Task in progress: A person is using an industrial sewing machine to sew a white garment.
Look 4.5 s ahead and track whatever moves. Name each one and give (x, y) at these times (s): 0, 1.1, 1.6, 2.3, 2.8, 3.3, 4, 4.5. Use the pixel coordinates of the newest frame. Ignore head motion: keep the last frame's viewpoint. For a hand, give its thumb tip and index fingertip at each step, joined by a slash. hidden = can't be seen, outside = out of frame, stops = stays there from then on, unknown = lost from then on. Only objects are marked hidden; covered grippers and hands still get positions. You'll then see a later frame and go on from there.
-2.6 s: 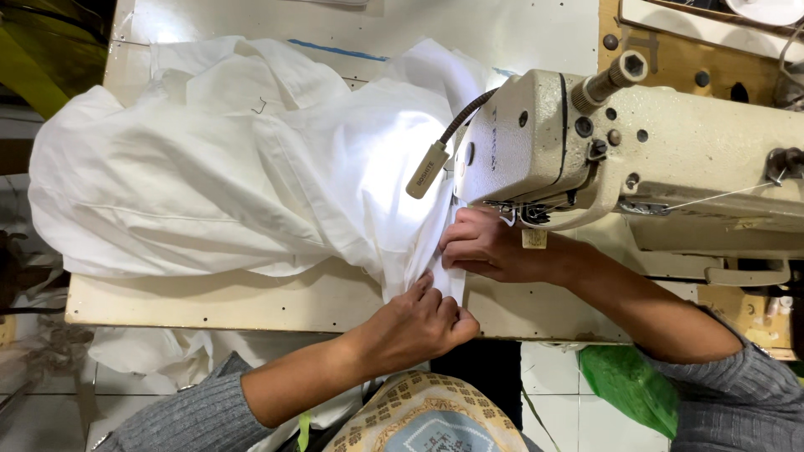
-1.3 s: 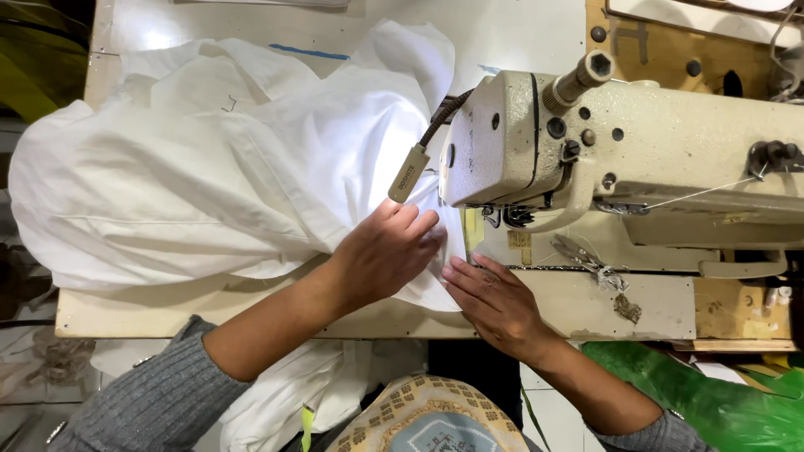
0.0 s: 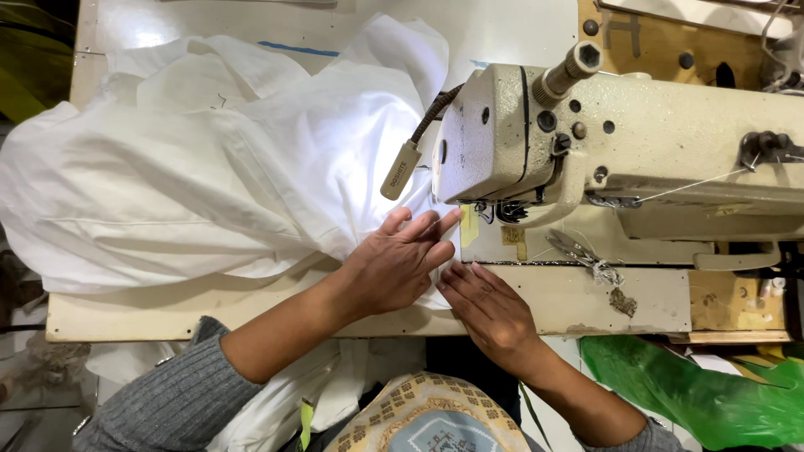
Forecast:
white garment: (239, 169) (238, 161) (220, 146) (203, 140) (231, 173) (238, 180) (226, 179) (226, 184)
left hand: (428, 269)/(431, 255) (423, 272)/(439, 246) (428, 239)/(432, 217) (361, 183)/(363, 179) (362, 282)/(376, 280) (394, 320)/(388, 323) (405, 317)/(404, 319) (421, 337)/(405, 317)
right hand: (456, 301)/(440, 283) (450, 289)/(433, 267) (447, 255)/(431, 236) (437, 257)/(433, 248) (433, 295)/(424, 285) (448, 286)/(424, 284) (408, 283)/(406, 281) (510, 366)/(497, 379)

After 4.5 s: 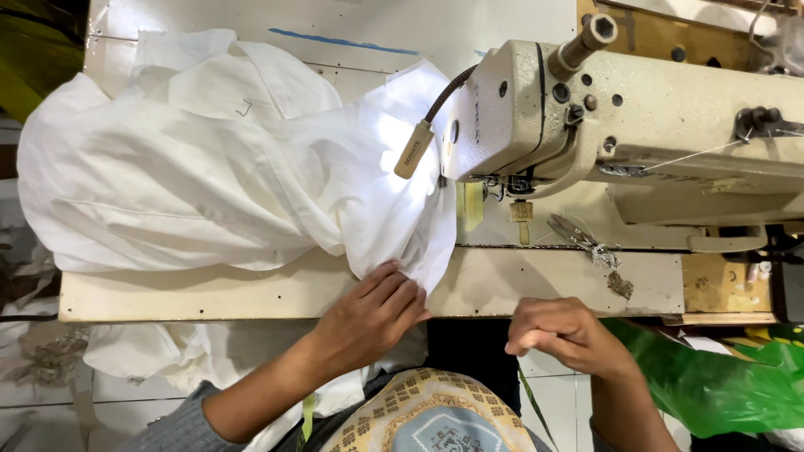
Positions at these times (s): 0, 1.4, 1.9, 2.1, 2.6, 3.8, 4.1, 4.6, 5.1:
white garment: (245, 163) (239, 171) (239, 171) (239, 171) (239, 171) (235, 144) (238, 150) (243, 163) (240, 164)
metal thread snips: (583, 240) (439, 320) (471, 298) (464, 305) (579, 238) stops
left hand: (434, 313)/(418, 295) (379, 327)/(395, 312) (378, 326)/(381, 316) (400, 304)/(389, 303) (117, 416)/(121, 431) (362, 219)/(398, 206) (381, 268)/(405, 249) (411, 311)/(421, 309) (427, 301)/(434, 305)
right hand: (521, 339)/(508, 353) (443, 328)/(443, 305) (469, 303)/(474, 286) (461, 312)/(464, 291) (568, 238)/(578, 221) (444, 250)/(452, 248) (445, 267)/(440, 261) (451, 264)/(430, 257) (466, 235)/(443, 239)

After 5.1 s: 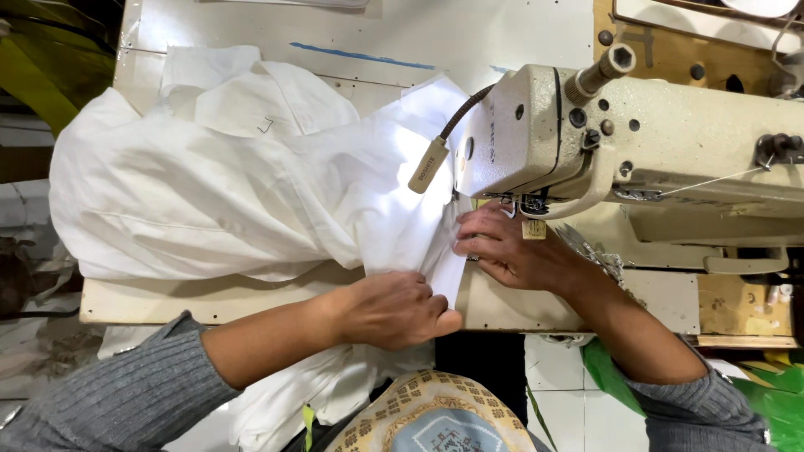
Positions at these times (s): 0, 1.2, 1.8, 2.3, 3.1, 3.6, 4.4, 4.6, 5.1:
left hand: (436, 315)/(444, 318) (433, 315)/(436, 335) (427, 325)/(445, 332) (423, 327)/(441, 335) (447, 292)/(459, 293) (434, 268)/(442, 261) (441, 285)/(465, 263) stops
right hand: (477, 249)/(454, 253) (452, 265)/(445, 265) (444, 267)/(449, 265) (448, 266)/(450, 263) (461, 304)/(452, 283) (465, 298)/(451, 275) (476, 301)/(463, 282) (476, 303)/(459, 284) (475, 302)/(456, 281)

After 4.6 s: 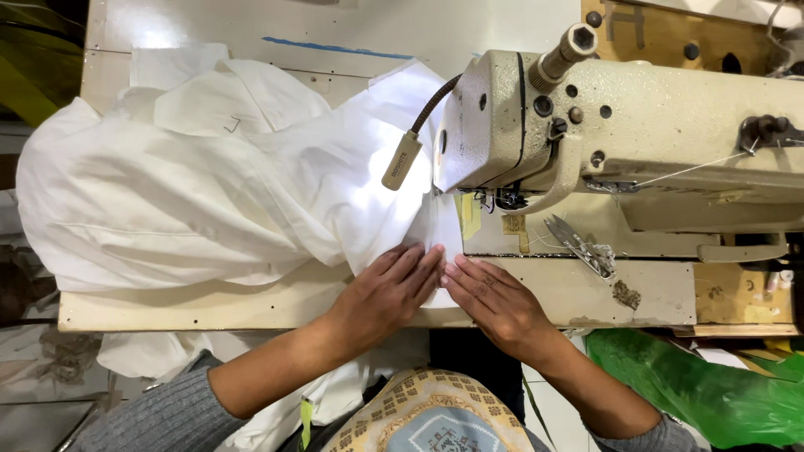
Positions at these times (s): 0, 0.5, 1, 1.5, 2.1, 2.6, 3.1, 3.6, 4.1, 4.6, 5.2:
white garment: (241, 178) (238, 179) (234, 176) (225, 155) (226, 163) (237, 183) (238, 194) (234, 189) (232, 186) (233, 187) (239, 185)
left hand: (422, 284)/(444, 262) (419, 282)/(442, 261) (411, 269)/(440, 247) (418, 226)/(421, 220) (394, 245)/(413, 220) (431, 312)/(445, 305) (418, 304)/(420, 302) (406, 283)/(420, 290) (434, 284)/(440, 289) (421, 277)/(436, 288) (440, 290)/(447, 294)
right hand: (459, 302)/(441, 282) (458, 301)/(437, 280) (458, 286)/(438, 262) (452, 247)/(434, 226) (441, 246)/(429, 240) (429, 276)/(428, 267) (426, 304)/(430, 295) (438, 306)/(430, 298) (449, 304)/(439, 295) (445, 301)/(439, 291) (454, 306)/(445, 301)

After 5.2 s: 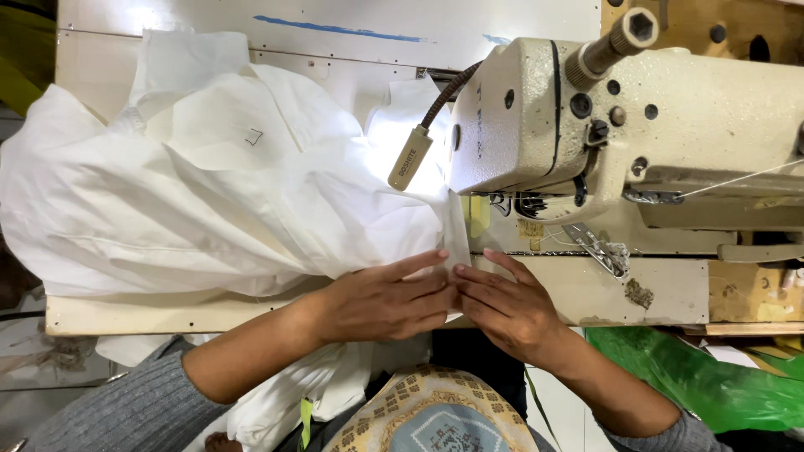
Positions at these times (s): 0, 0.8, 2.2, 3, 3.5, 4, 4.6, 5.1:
white garment: (230, 182) (225, 186) (218, 161) (218, 160) (222, 165) stops
left hand: (446, 296)/(453, 298) (421, 277)/(447, 252) (396, 219)/(409, 211) (433, 239)/(438, 239) (422, 249)/(428, 246) (411, 252)/(427, 246) (412, 250)/(427, 243) (408, 243)/(434, 226)
right hand: (459, 309)/(451, 303) (454, 304)/(440, 293) (451, 242)/(438, 228) (462, 249)/(454, 243) (462, 255)/(455, 243) (463, 260)/(457, 244) (461, 260)/(457, 244) (469, 254)/(455, 243)

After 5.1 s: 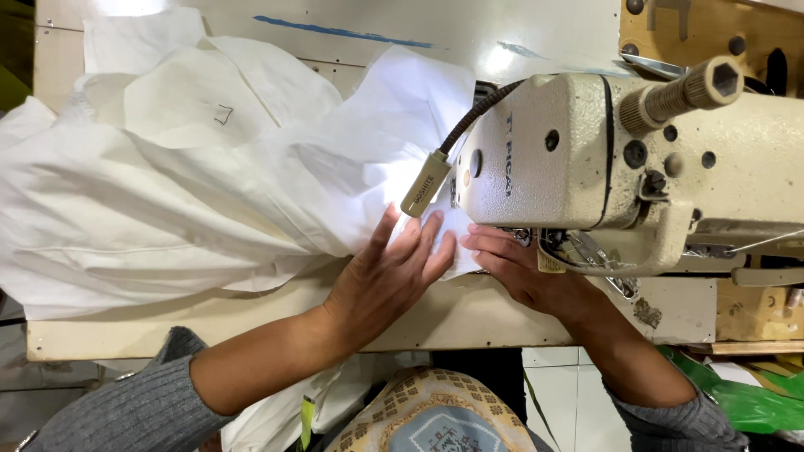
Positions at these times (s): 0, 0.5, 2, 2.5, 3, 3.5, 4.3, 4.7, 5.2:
left hand: (417, 257)/(446, 242) (433, 256)/(435, 257) (422, 246)/(445, 231) (430, 243)/(440, 233) (424, 233)/(437, 225) (421, 212)/(430, 210) (418, 237)/(428, 236) (415, 236)/(437, 229) (417, 225)/(443, 217)
right hand: (482, 272)/(467, 260) (477, 273)/(459, 254) (475, 282)/(460, 267) (474, 276)/(458, 263) (476, 274)/(457, 255) (482, 265)/(458, 244) (485, 264)/(459, 246) (491, 260)/(459, 243) (487, 257)/(457, 239)

